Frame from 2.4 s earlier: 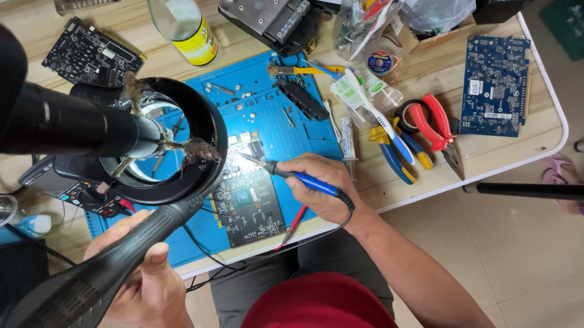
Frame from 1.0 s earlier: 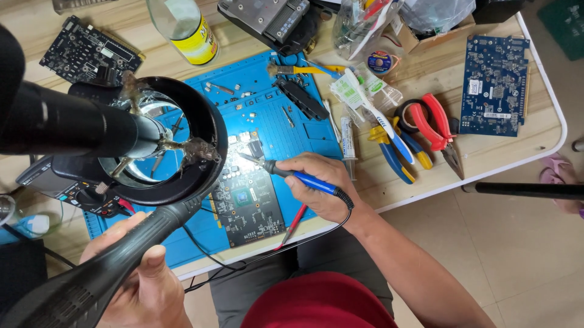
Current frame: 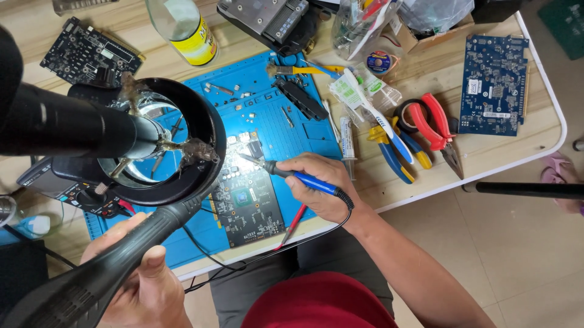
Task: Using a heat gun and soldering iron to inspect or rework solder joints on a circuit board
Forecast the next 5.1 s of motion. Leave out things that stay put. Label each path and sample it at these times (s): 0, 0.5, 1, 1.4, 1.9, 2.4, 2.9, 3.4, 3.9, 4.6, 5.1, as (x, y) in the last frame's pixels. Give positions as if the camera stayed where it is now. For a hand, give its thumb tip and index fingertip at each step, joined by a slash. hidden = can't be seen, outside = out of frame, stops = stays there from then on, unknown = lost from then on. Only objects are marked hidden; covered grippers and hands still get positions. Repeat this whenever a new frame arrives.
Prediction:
black hot air gun: (113, 266) (113, 267) (114, 266) (115, 265) (117, 268) (116, 291) (122, 306) (123, 288) (123, 252) (127, 241) (132, 239)
blue-handled soldering iron: (298, 177) (298, 177) (299, 178) (299, 177) (305, 187) (422, 306) (415, 289) (378, 278) (290, 178) (294, 172) (295, 173)
left hand: (157, 248)/(136, 224) (157, 248)/(135, 226) (157, 248)/(139, 225) (157, 247)/(138, 223) (160, 251)/(136, 231) (156, 281)/(117, 261) (175, 274)/(143, 253) (179, 264)/(152, 236) (175, 227)/(161, 204) (181, 218)/(157, 198) (185, 208)/(157, 200)
right hand: (289, 181)/(279, 169) (289, 181)/(278, 169) (288, 181)/(278, 169) (288, 181)/(278, 168) (297, 196)/(290, 178) (393, 312)/(407, 301) (401, 293)/(402, 282) (365, 291)/(379, 265) (281, 183)/(276, 168) (279, 173)/(273, 166) (281, 173)/(274, 169)

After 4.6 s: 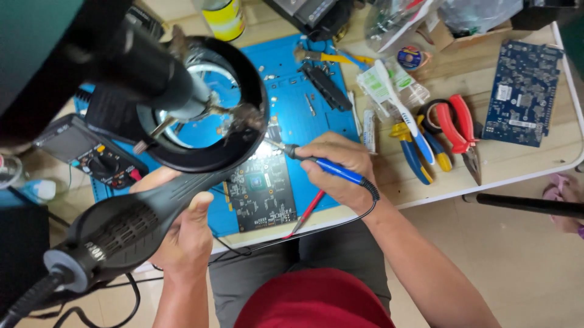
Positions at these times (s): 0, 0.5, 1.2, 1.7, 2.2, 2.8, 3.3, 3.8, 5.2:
left hand: (205, 197)/(179, 173) (207, 187)/(178, 176) (205, 189)/(161, 180) (205, 191)/(157, 180) (207, 192)/(170, 179) (209, 191)/(174, 180) (209, 191)/(174, 181) (210, 190)/(180, 179) (203, 194)/(162, 184)

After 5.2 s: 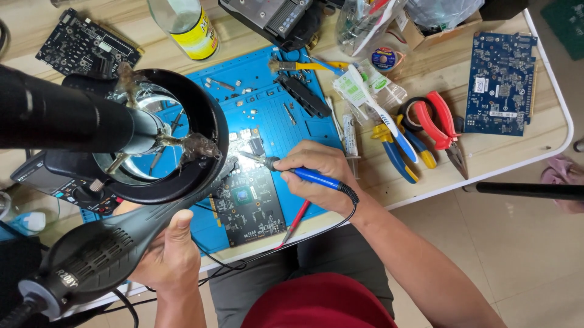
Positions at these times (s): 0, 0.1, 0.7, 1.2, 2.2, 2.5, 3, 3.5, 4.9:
left hand: (185, 216)/(142, 209) (185, 216)/(143, 211) (184, 217)/(132, 213) (182, 217)/(127, 214) (183, 216)/(133, 208) (183, 214)/(134, 207) (183, 209)/(132, 203) stops

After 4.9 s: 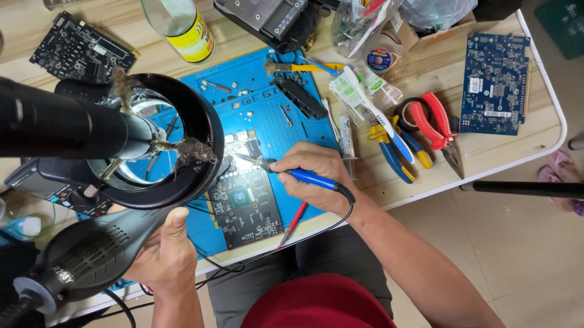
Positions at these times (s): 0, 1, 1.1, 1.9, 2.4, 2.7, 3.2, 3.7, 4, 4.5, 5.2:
left hand: (180, 211)/(125, 205) (182, 211)/(134, 203) (182, 211)/(135, 204) (182, 214)/(141, 206) (182, 215)/(135, 207) (183, 214)/(143, 206) (181, 216)/(136, 214) stops

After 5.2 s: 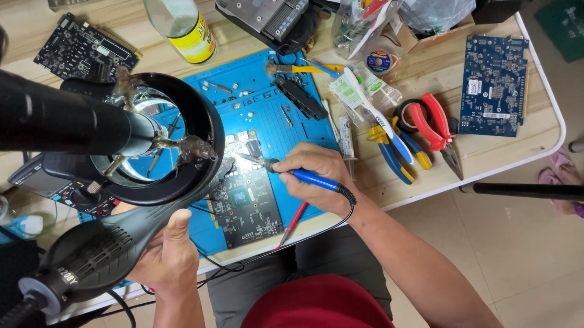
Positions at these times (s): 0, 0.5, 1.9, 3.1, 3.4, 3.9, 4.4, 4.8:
black hot air gun: (126, 238) (126, 238) (120, 243) (127, 238) (127, 238) (118, 247) (109, 266) (108, 266)
left hand: (182, 214)/(134, 210) (182, 214)/(133, 211) (178, 213)/(157, 215) (182, 214)/(134, 210) (183, 213)/(141, 207) (174, 221)/(142, 215) (151, 249)/(138, 237) (150, 249)/(135, 239)

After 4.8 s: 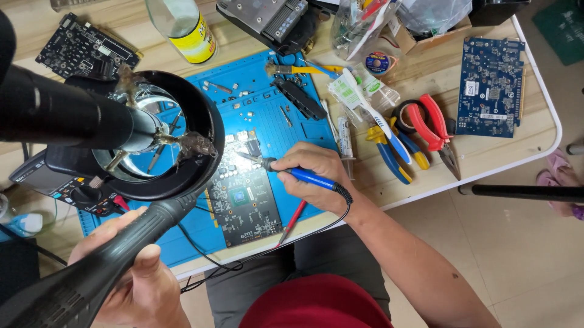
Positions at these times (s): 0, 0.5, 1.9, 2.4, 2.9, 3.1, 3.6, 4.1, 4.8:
left hand: (150, 246)/(135, 235) (140, 251)/(112, 242) (144, 250)/(112, 240) (145, 250)/(125, 243) (151, 251)/(125, 238) (149, 250)/(127, 240) (149, 249)/(123, 237) (153, 252)/(127, 240) (153, 249)/(129, 236)

